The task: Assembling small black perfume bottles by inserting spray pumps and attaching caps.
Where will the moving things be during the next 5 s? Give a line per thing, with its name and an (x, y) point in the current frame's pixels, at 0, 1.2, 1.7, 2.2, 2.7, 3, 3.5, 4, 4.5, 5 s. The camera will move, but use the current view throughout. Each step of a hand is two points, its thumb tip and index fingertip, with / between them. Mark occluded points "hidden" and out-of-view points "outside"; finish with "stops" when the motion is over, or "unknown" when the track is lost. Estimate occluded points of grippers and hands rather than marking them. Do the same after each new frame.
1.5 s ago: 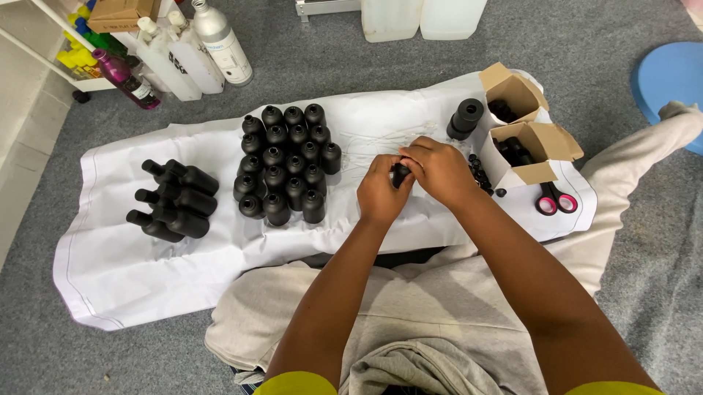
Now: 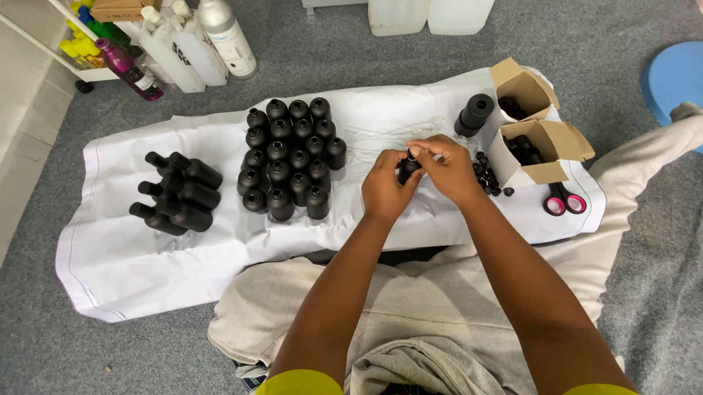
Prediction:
right hand: (412, 149)/(408, 142) (415, 152)/(412, 146) (416, 153)/(414, 150) (416, 153)/(414, 151) (416, 152)/(413, 151) (417, 152)/(412, 151) (417, 151)/(412, 150) (417, 153)/(413, 151) (432, 142)/(420, 151) (422, 156)/(415, 139)

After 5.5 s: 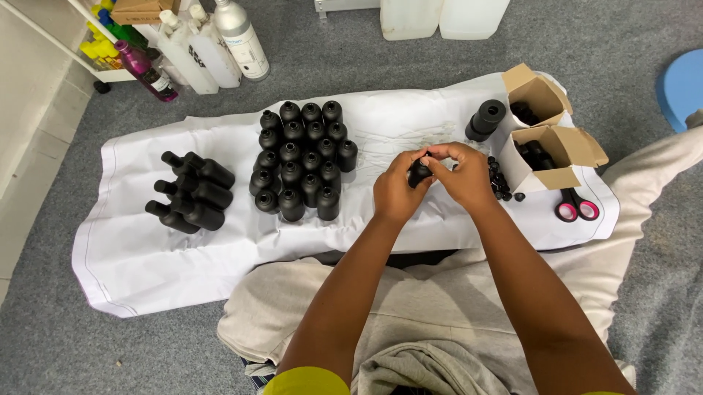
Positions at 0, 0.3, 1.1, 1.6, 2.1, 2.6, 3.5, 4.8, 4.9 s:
black cylindrical pressing tool: (484, 121) (484, 121) (479, 125) (505, 82) (448, 128) (441, 138) (432, 142) (430, 124) (430, 124)
left hand: (432, 179)/(422, 155) (429, 180)/(421, 158) (431, 180)/(421, 156) (433, 182)/(422, 157) (433, 181)/(424, 157) (432, 182)/(422, 166) (432, 184)/(417, 164) (438, 170)/(432, 168) (438, 171)/(432, 168)
right hand: (424, 161)/(429, 150) (427, 161)/(430, 153) (480, 139)/(489, 99) (514, 87)/(524, 50) (466, 96)/(469, 95) (451, 105)/(456, 106) (422, 115)/(434, 110) (422, 103)/(428, 95) (420, 104)/(426, 96)

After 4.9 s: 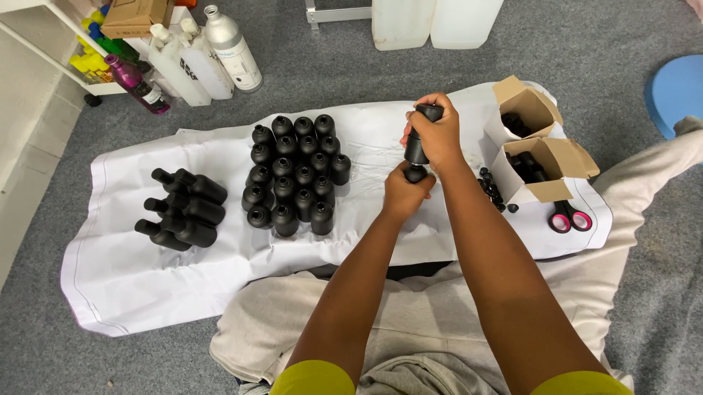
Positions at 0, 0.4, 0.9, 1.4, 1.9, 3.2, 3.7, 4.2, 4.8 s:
small black perfume bottle: (414, 174) (415, 175) (414, 177) (415, 177) (417, 175) (425, 188) (419, 188) (422, 185) (421, 182)
left hand: (431, 179)/(425, 177) (431, 180)/(424, 177) (430, 181)/(424, 178) (429, 183)/(422, 180) (434, 180)/(422, 177) (443, 186)/(439, 174) (439, 186)/(435, 181) (438, 190)/(434, 187) (437, 187)/(432, 187)
right hand: (411, 114)/(417, 106) (411, 115)/(416, 108) (410, 117)/(416, 109) (411, 120)/(417, 110) (416, 119)/(425, 108) (420, 117)/(411, 92) (420, 113)/(413, 106) (418, 117)/(422, 109) (415, 119)/(423, 113)

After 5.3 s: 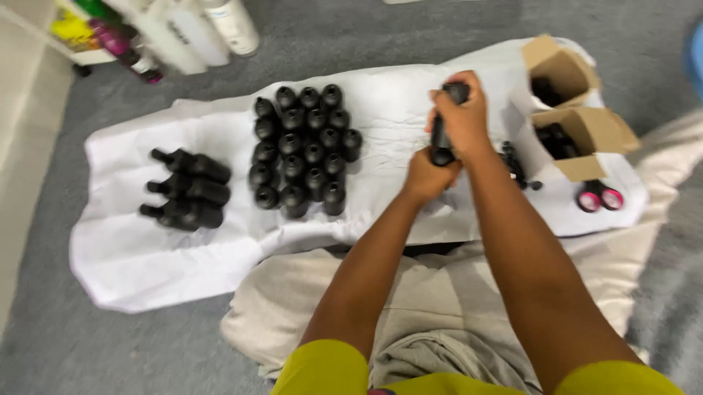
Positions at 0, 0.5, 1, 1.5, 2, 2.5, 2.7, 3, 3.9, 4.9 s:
small black perfume bottle: (440, 159) (443, 161) (423, 141) (416, 135) (428, 134) (430, 123) (430, 118) (430, 111) (446, 157) (452, 188)
black cylindrical pressing tool: (446, 117) (459, 114) (473, 109) (473, 144) (463, 158) (458, 152) (462, 151) (460, 162) (503, 125) (458, 156)
left hand: (458, 164)/(451, 165) (464, 168)/(452, 157) (440, 140)/(431, 131) (417, 114)/(415, 121) (435, 114)/(423, 113) (426, 89)/(424, 98) (433, 80)/(429, 89) (445, 90)/(442, 97) (459, 169)/(452, 143) (469, 188)/(453, 191)
right hand: (435, 96)/(449, 83) (467, 74)/(468, 81) (472, 82)/(475, 84) (457, 162)/(481, 127) (451, 164)/(461, 132) (446, 160)/(469, 126) (441, 157)/(461, 127) (445, 154)/(454, 131) (532, 88)/(519, 92) (449, 120)/(444, 128)

